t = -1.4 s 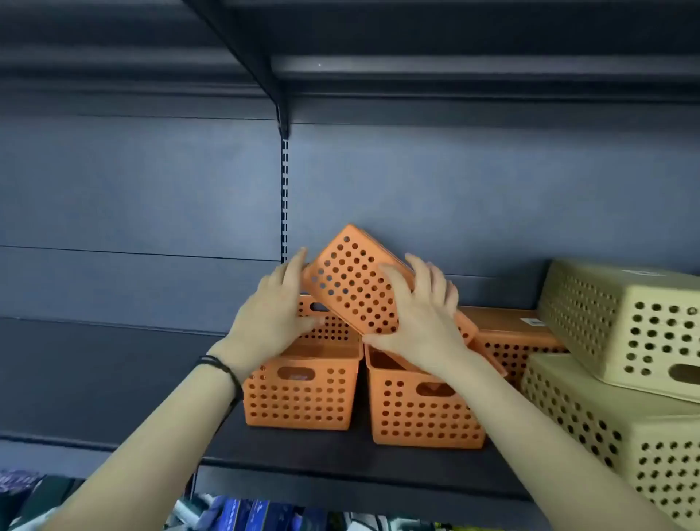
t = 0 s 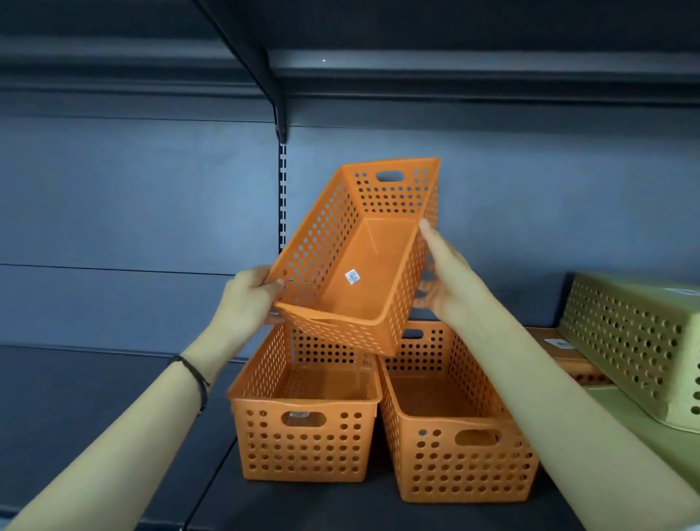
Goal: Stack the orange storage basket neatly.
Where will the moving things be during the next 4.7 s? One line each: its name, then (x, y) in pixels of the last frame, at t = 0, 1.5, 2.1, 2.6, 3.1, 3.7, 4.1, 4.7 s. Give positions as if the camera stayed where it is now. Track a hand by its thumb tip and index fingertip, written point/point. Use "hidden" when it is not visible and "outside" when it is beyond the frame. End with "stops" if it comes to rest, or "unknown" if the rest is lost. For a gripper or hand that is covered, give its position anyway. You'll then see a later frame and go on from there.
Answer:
orange perforated basket: (359, 257) (319, 369) (317, 381) stops
orange perforated basket: (454, 416) (454, 416) (460, 413) (477, 332) (339, 302) (314, 328) (313, 353) (318, 347)
left hand: (279, 281)/(292, 282) (285, 376)/(274, 353) (277, 387)/(260, 340) (269, 383)/(242, 343) (273, 386)/(270, 363) (278, 353)/(254, 318) (276, 363)/(270, 341) (250, 432)/(243, 408)
right hand: (413, 222)/(410, 232) (419, 357)/(414, 367) (469, 447)/(501, 415) (485, 373)/(533, 353) (353, 307)/(391, 277) (309, 308)/(338, 288) (340, 379)/(349, 340) (410, 449)/(399, 384)

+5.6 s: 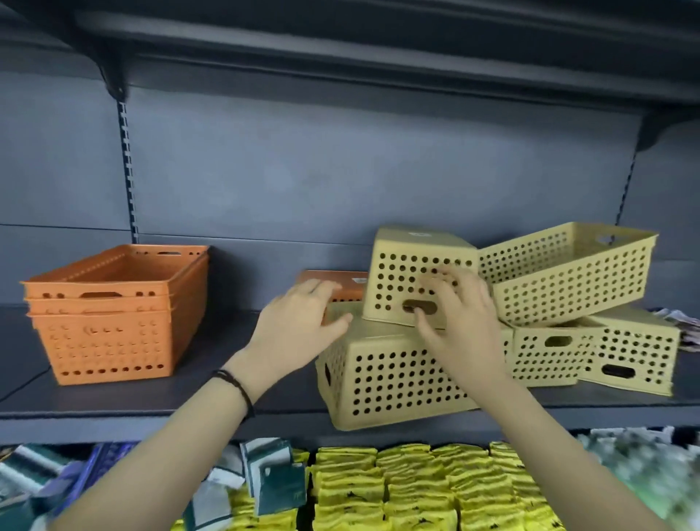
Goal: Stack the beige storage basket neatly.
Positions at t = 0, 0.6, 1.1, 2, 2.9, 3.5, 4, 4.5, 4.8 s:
beige perforated basket: (419, 276) (473, 259) (399, 227) (400, 237) (458, 280) (449, 273) stops
beige perforated basket: (567, 274) (567, 274) (567, 274) (567, 274) (554, 273) (551, 268) (506, 180) (378, 204) (380, 209)
left hand: (351, 309)/(341, 281) (407, 321)/(379, 234) (327, 272)/(300, 247) (273, 225)/(271, 235) (342, 290)/(305, 242) (337, 285)/(301, 237) (337, 283)/(301, 235) (341, 283)/(300, 237) (346, 237)/(295, 202)
right hand: (418, 309)/(426, 282) (427, 290)/(452, 240) (395, 258)/(404, 220) (421, 257)/(435, 224) (534, 280)/(524, 264) (533, 249)/(546, 237) (503, 155)/(520, 141) (349, 195)/(356, 169) (342, 207)/(346, 195)

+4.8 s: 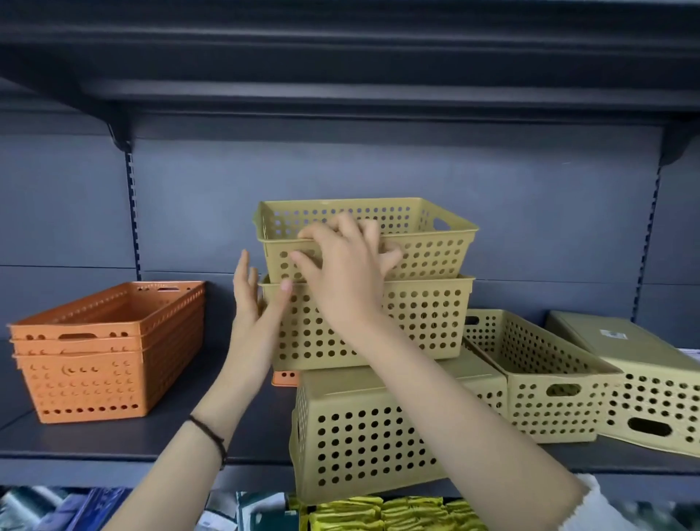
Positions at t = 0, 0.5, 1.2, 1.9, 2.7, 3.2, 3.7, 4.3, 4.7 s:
beige perforated basket: (370, 322) (367, 319) (372, 322) (358, 320) (497, 312) (568, 319) (564, 331) (577, 321) (549, 325)
beige perforated basket: (366, 241) (367, 242) (373, 264) (358, 269) (499, 257) (571, 268) (560, 276) (572, 267) (542, 273)
left hand: (291, 279)/(247, 244) (285, 263)/(276, 246) (286, 253)/(275, 255) (293, 321)/(291, 304) (418, 299)/(407, 282) (472, 297)/(467, 286) (527, 261)/(515, 270) (535, 252)/(572, 277) (502, 268)/(532, 290)
right hand: (292, 248)/(299, 235) (418, 247)/(480, 228) (432, 258)/(461, 257) (434, 310)/(448, 291) (618, 314)/(615, 266) (654, 342)/outside (654, 353)/(657, 312) (600, 332)/(636, 282) (575, 332)/(618, 292)

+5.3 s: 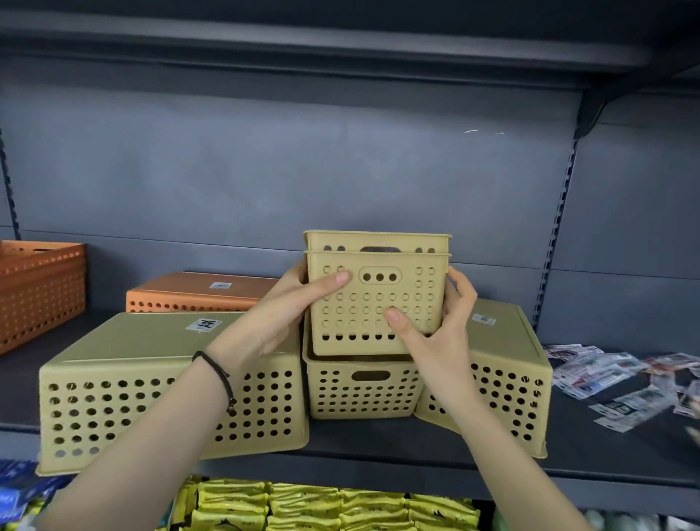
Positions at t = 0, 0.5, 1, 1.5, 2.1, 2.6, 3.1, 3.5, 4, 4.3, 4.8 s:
beige perforated basket: (376, 301) (376, 284) (371, 316) (361, 340) stops
beige perforated basket: (377, 242) (376, 225) (372, 271) (357, 303) stops
beige perforated basket: (173, 389) (173, 389) (173, 389) (173, 389) (174, 388) (146, 357) (66, 332) (88, 257) (97, 221) (181, 203) (356, 242)
left hand: (357, 278)/(348, 267) (347, 264)/(343, 249) (348, 317)/(298, 256) (340, 340)/(312, 284) (109, 385)/(93, 336) (26, 372)/(43, 350) outside outside (55, 275)/(44, 238) (163, 215)/(156, 214) (326, 266)/(312, 216)
right hand: (385, 312)/(441, 265) (386, 293)/(440, 249) (389, 326)/(431, 274) (397, 320)/(411, 322) (285, 385)/(282, 379) (244, 383)/(277, 339) (202, 289)/(207, 268) (143, 318)/(181, 293) (157, 259)/(227, 227) (204, 247)/(310, 180) (416, 209)/(430, 183)

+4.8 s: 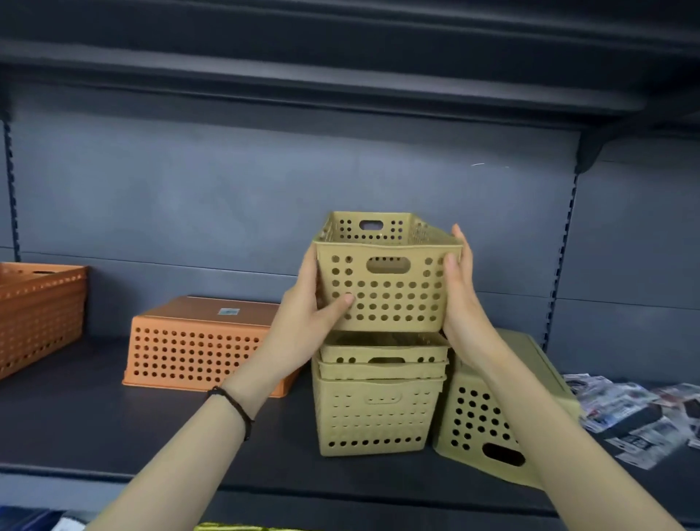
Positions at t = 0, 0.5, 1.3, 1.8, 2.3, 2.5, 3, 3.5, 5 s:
beige perforated basket: (381, 371) (381, 371) (352, 365) stops
beige perforated basket: (382, 350) (382, 350) (354, 350) stops
beige perforated basket: (376, 413) (376, 413) (349, 408) stops
beige perforated basket: (385, 274) (375, 311) (355, 316) (355, 324) stops
beige perforated basket: (503, 411) (503, 411) (503, 411) (490, 400) (495, 398) (508, 390) (498, 305) (421, 241) (371, 262)
left hand: (348, 295)/(335, 245) (342, 331)/(322, 283) (337, 337)/(314, 320) (332, 335)/(315, 323) (336, 335)/(318, 308) (335, 336)/(317, 307) (369, 314)/(364, 292) (411, 247)/(419, 259) (326, 243)/(336, 242)
right hand: (446, 242)/(455, 216) (439, 285)/(424, 272) (441, 363)/(449, 350) (445, 394)/(453, 368) (453, 405)/(482, 373) (474, 377)/(502, 354) (534, 290)/(552, 288) (459, 226)/(480, 229) (420, 265)/(420, 242)

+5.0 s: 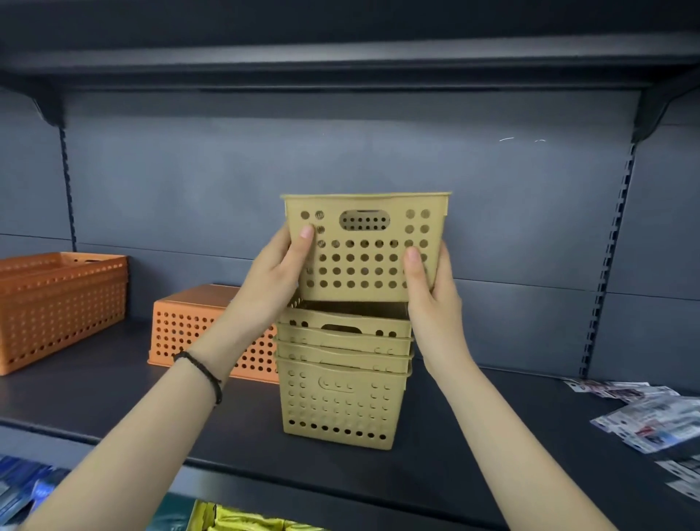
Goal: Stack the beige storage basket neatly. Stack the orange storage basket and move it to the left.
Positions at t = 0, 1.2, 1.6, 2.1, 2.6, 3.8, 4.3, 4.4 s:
orange perforated basket: (213, 332) (213, 332) (213, 332) (213, 332) (213, 332) (191, 322) (184, 261) (175, 277)
beige perforated basket: (366, 247) (351, 281) (351, 291) (371, 288) stops
left hand: (307, 226)/(324, 226) (311, 293)/(309, 275) (323, 309)/(305, 266) (293, 319)/(300, 291) (88, 395)/(88, 392) (159, 334)/(154, 281) (117, 269)/(129, 244) (113, 261)/(130, 240)
right hand: (408, 249)/(417, 225) (395, 304)/(403, 285) (392, 312)/(402, 290) (403, 327)/(405, 300) (179, 399)/(192, 357) (223, 348)/(263, 295) (229, 281)/(276, 258) (236, 272)/(278, 256)

